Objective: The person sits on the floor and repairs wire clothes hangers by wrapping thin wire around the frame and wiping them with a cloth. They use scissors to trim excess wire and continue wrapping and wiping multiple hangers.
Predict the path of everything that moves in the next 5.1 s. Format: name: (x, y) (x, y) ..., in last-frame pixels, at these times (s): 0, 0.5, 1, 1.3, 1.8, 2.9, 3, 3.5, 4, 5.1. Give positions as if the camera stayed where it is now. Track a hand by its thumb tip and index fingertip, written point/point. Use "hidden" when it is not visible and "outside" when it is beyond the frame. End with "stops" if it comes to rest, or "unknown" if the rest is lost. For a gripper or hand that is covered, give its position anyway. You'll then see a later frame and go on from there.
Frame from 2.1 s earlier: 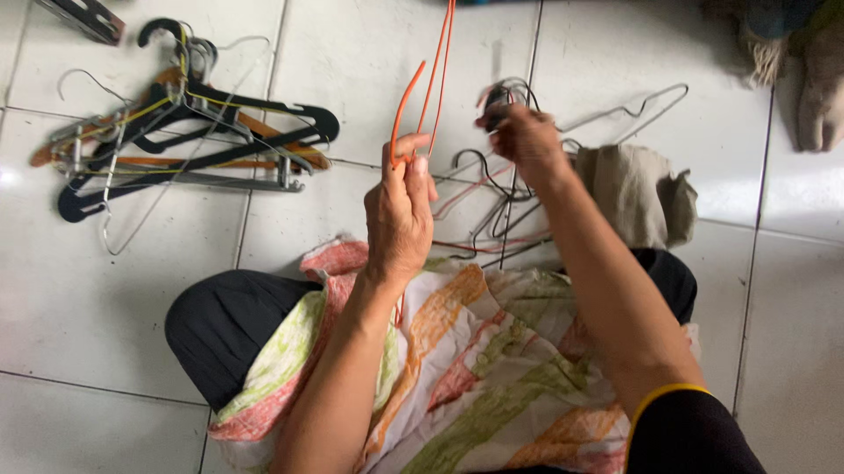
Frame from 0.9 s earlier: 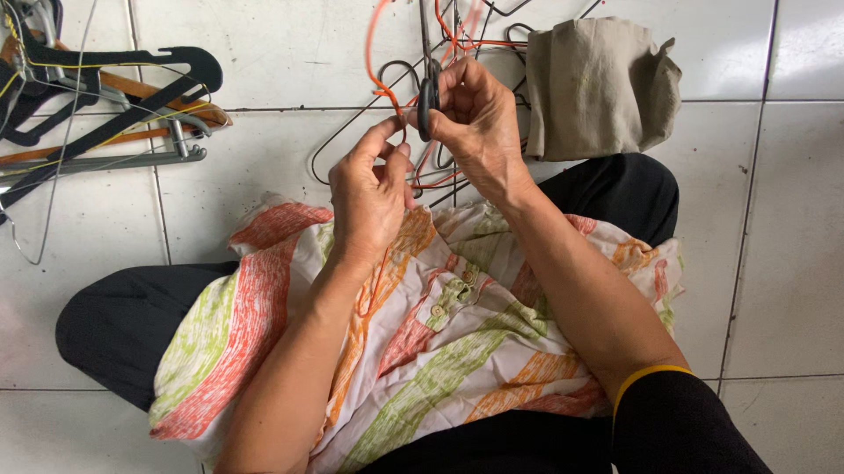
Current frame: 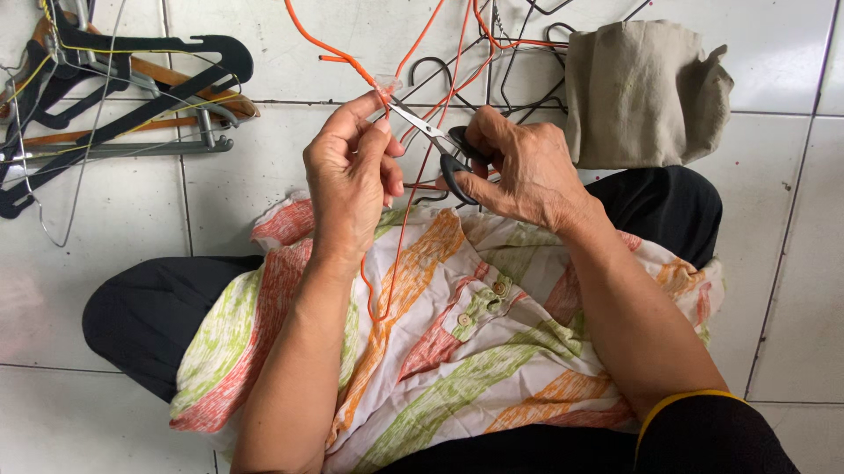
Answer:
orange wire hanger: (417, 112) (429, 115) (431, 113) (435, 112) (437, 113) (383, 106) (377, 97) (363, 86) (328, 71) (438, 111)
black-handled scissors: (448, 145) (451, 151) (448, 144) (451, 141) (452, 138) (520, 83) (522, 113) (484, 148) (468, 151) (468, 151)
left hand: (385, 122)/(394, 94) (394, 128)/(403, 101) (393, 126)/(402, 101) (396, 129)/(408, 105) (398, 130)/(407, 108) (350, 112)/(357, 85) (331, 107)/(338, 76) (315, 98)/(321, 65) (285, 87)/(286, 48) (392, 129)/(410, 102)
right hand: (457, 178)/(482, 143) (451, 179)/(478, 152) (453, 176)/(480, 148) (450, 175)/(481, 145) (452, 165)/(481, 143) (524, 108)/(545, 94) (525, 128)/(543, 111) (497, 166)/(507, 144) (410, 147)/(412, 129) outside

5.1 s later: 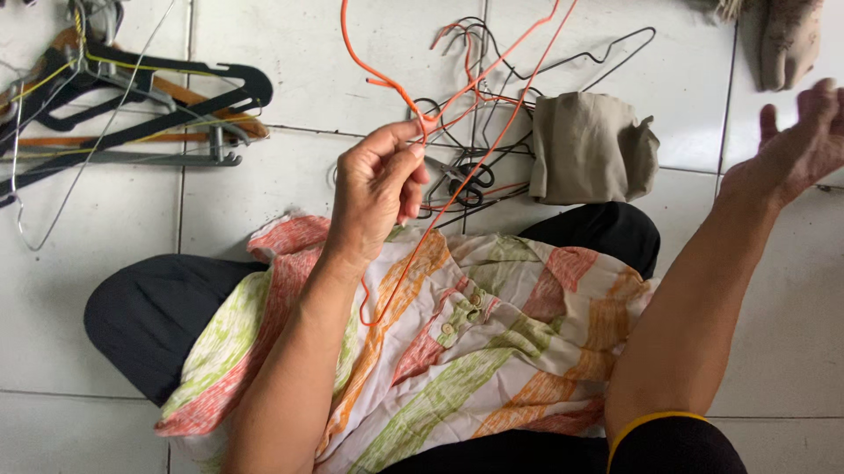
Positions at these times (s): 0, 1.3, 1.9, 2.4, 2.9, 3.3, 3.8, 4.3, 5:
orange wire hanger: (455, 138) (496, 211) (488, 210) (495, 217) (494, 218) (490, 217) (490, 217) (484, 211) (500, 202)
left hand: (418, 149)/(432, 130) (449, 169)/(446, 180) (452, 176)/(455, 184) (464, 190)/(461, 201) (464, 191)/(460, 199) (461, 193)/(461, 202) (463, 188)/(463, 194) (464, 184)/(462, 188) (475, 192)/(476, 187)
right hand: (828, 83)/outside (469, 187)/(474, 179) (475, 179)/(473, 157) (478, 185)/(470, 183) (475, 192)/(473, 189) (475, 193)/(476, 190) (475, 188)/(477, 183) (475, 183)/(479, 180) (662, 116)/(660, 118)

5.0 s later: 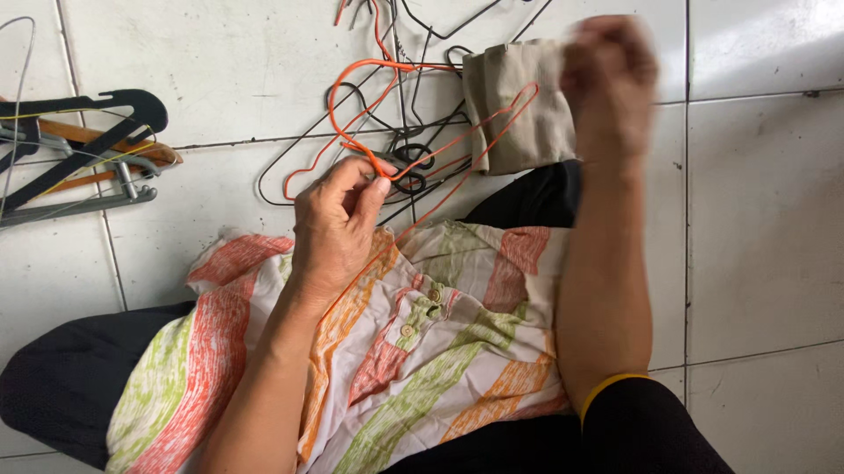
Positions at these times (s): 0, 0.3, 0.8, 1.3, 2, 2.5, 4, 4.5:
orange wire hanger: (415, 184) (390, 170) (377, 170) (368, 170) (356, 168) (337, 161) (335, 166) (340, 168)
beige wiping cloth: (520, 105) (520, 105) (520, 105) (520, 105) (520, 105) (514, 110) (383, 36) (420, 16)
left hand: (384, 179)/(385, 173) (353, 167)/(357, 162) (338, 162)/(343, 158) (326, 158)/(335, 156) (331, 161)/(328, 155) (302, 144)/(308, 146) (307, 147)/(329, 159) (308, 149)/(334, 156)
right hand: (590, 45)/(589, 48) (787, 91)/(775, 94) (797, 75)/(784, 68) (805, 86)/(789, 93) (756, 40)/(794, 10) (507, 128)/(513, 47) (414, 76)/(378, 43) (445, 56)/(415, 4)

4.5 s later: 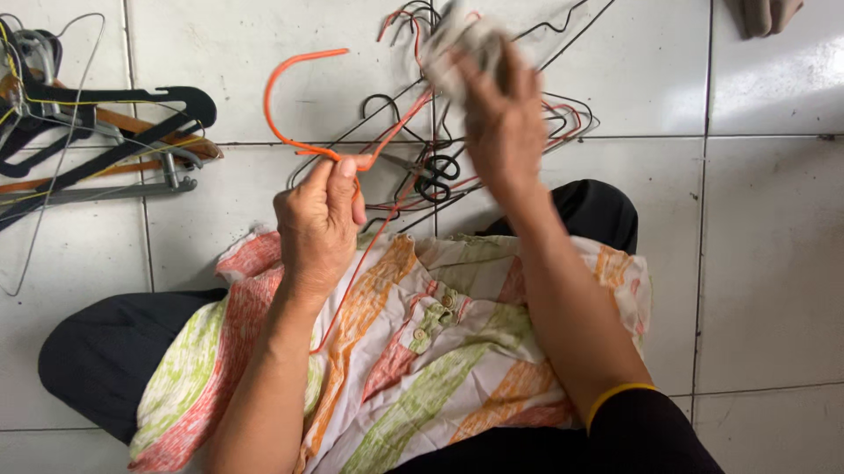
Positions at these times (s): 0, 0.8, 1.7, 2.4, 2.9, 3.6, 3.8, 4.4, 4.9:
orange wire hanger: (376, 182) (347, 160) (319, 147) (361, 151) (356, 170) (336, 177) (324, 180) (298, 182) (291, 166)
beige wiping cloth: (464, 55) (399, 118) (349, 177) (385, 142) (392, 160) (391, 98) (407, 90) (474, 69) (412, 98)
left hand: (350, 162)/(370, 169) (314, 138)/(338, 140) (304, 139)/(323, 130) (367, 173)/(357, 142) (374, 170)/(316, 104) (346, 163)/(335, 175) (322, 154)/(320, 163) (285, 149)/(294, 161) (276, 141)/(290, 149)
right hand: (476, 87)/(454, 40) (439, 157)/(402, 117) (362, 235)/(366, 166) (387, 203)/(410, 134) (416, 205)/(398, 163) (389, 177)/(366, 129) (417, 146)/(383, 107) (489, 120)/(469, 77) (433, 163)/(408, 120)

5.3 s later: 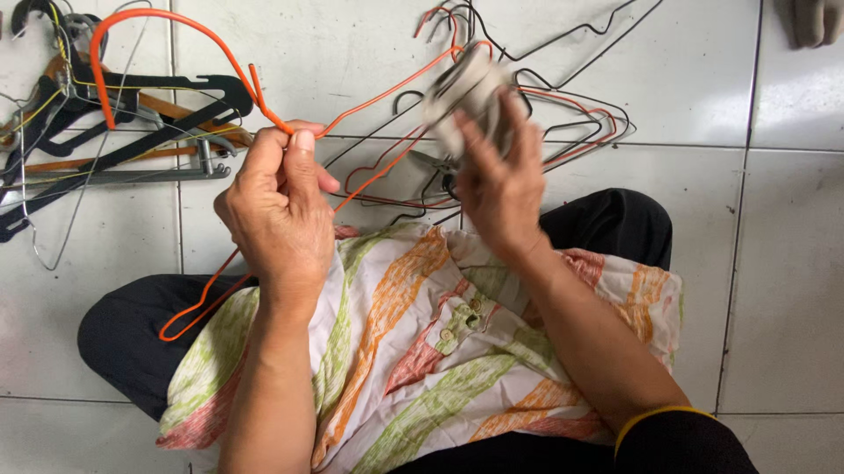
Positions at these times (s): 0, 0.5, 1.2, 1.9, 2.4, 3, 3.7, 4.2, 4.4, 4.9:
orange wire hanger: (316, 158) (375, 163) hidden hidden (412, 189) (406, 178) (425, 179) (408, 186) (399, 173) (396, 175)
beige wiping cloth: (471, 99) (522, 94) (510, 133) (402, 97) (412, 114) (427, 132) (538, 55) (503, 92) (527, 85) (476, 145)
left hand: (302, 128)/(320, 135) (382, 151)/(390, 143) (420, 163)/(430, 139) (429, 161)/(418, 140) (421, 166)/(437, 148) (399, 169)/(394, 161) (422, 166)/(423, 162) (393, 157)/(403, 165) (375, 148)/(402, 134) (391, 152)/(403, 138)
right hand: (464, 159)/(449, 113) (523, 141)/(511, 98) (469, 207)/(470, 172) (416, 139)/(380, 113) (441, 154)/(406, 118) (443, 166)/(414, 133) (540, 90)/(528, 49) (510, 121)/(489, 88) (535, 130)/(517, 86) (481, 173)/(452, 150)

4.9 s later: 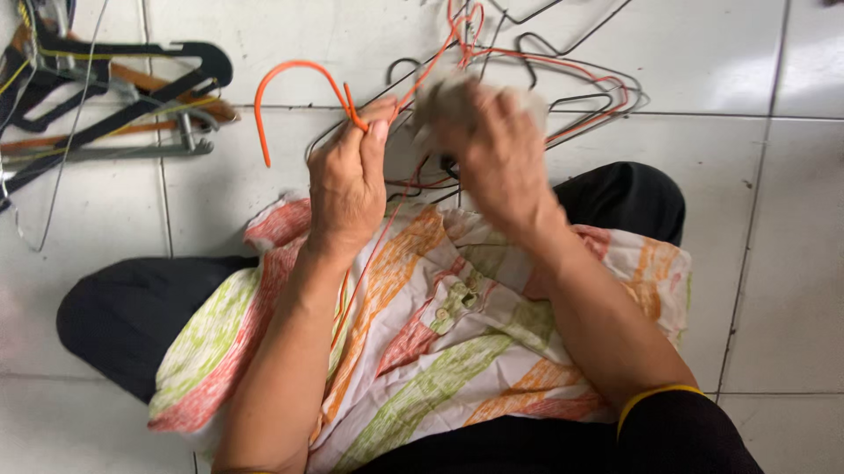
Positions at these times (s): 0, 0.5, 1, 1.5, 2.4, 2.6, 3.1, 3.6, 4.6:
orange wire hanger: (382, 145) (309, 105) (338, 161) (374, 154) (310, 132) (337, 135) (386, 128) (413, 110) (410, 129)
beige wiping cloth: (468, 112) (389, 231) (500, 123) (436, 123) (564, 39) (549, 50) (519, 103) stops
left hand: (375, 119)/(389, 104) (252, 80)/(274, 39) (347, 104)/(328, 114) (381, 125)/(371, 134) (281, 88)/(286, 121) (302, 81)/(318, 111) (362, 62)/(363, 87) (346, 136)/(331, 121) (336, 146)/(320, 169)
right hand: (475, 144)/(445, 118) (418, 271)/(358, 265) (545, 138)/(523, 110) (426, 172)/(401, 143) (585, 87)/(560, 47) (557, 83)/(585, 29) (459, 154)/(466, 142) (491, 121)/(511, 109) (476, 146)/(499, 133)

